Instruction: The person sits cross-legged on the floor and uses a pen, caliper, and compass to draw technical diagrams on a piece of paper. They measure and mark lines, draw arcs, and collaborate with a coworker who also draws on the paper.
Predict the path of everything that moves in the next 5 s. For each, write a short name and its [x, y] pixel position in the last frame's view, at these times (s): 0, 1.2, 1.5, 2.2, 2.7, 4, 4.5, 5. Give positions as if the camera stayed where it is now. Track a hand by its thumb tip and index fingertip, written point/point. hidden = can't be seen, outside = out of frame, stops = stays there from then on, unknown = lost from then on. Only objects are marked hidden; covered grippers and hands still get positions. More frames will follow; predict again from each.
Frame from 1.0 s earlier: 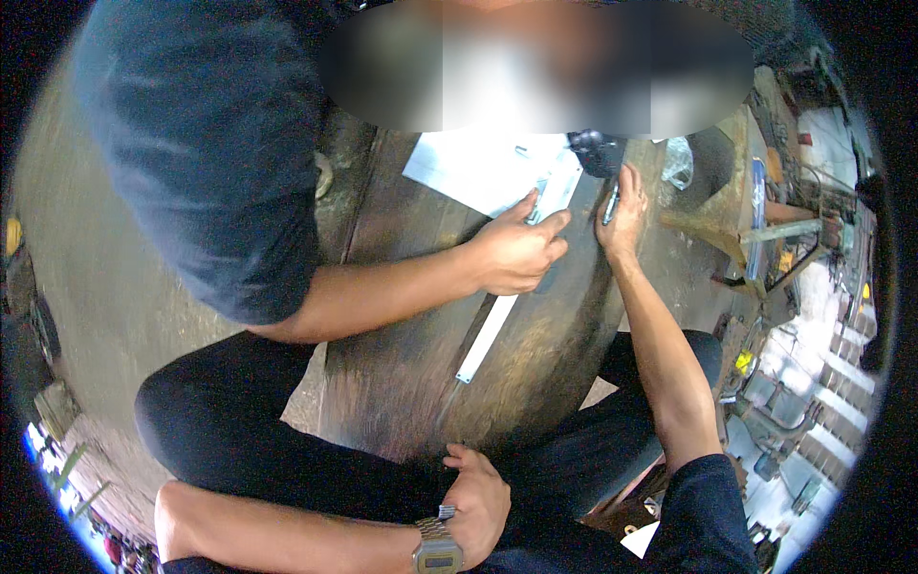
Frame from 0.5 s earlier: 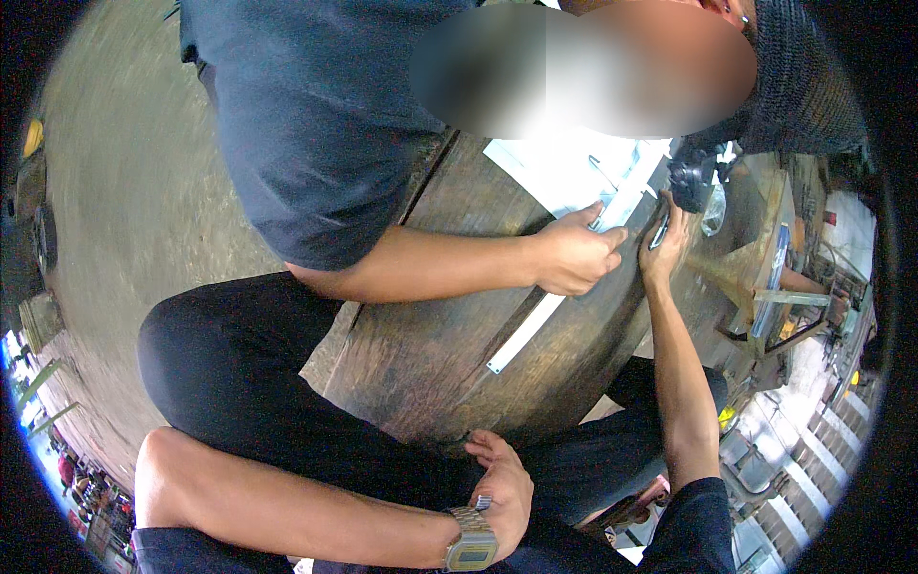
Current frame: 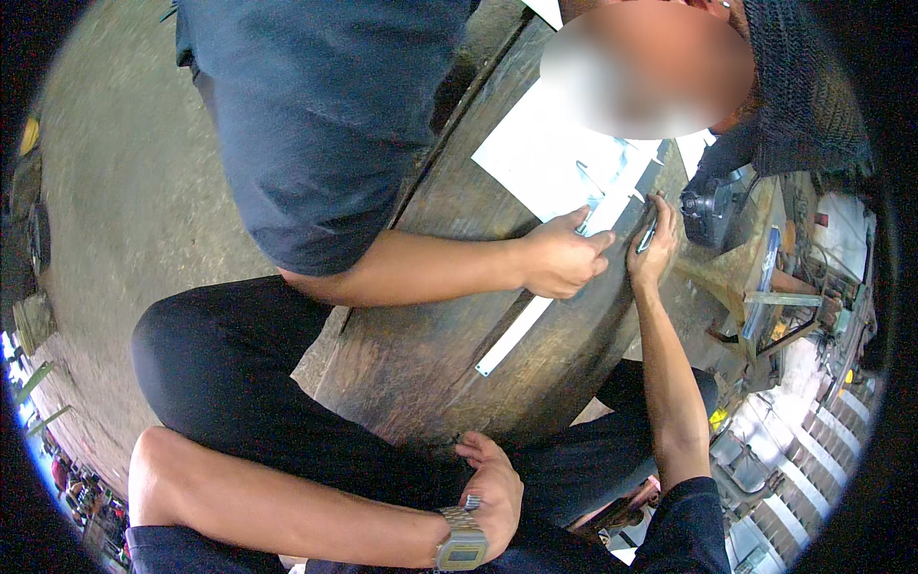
dark pen: [647, 235] [646, 234] [647, 233] [631, 236] [629, 233] [616, 216] [612, 214] [609, 205]
left hand: [469, 489]/[474, 467] [475, 488]/[475, 464] [474, 494]/[468, 464] [477, 463]/[475, 452] [485, 448]/[484, 431] [777, 474]/[815, 403] unknown
right hand: [649, 234]/[654, 201] [651, 228]/[654, 200] [645, 231]/[654, 195] [634, 231]/[646, 203] [632, 230]/[644, 201] [621, 219]/[636, 187] [625, 208]/[635, 180] [617, 204]/[631, 179]

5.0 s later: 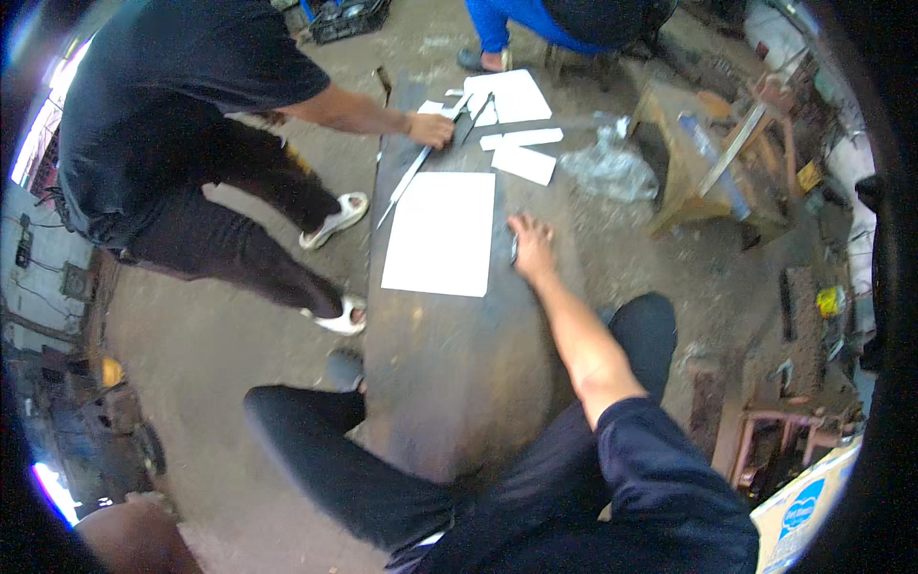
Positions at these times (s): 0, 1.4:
left hand: [200, 449]/[189, 401] [298, 387]/[290, 376]

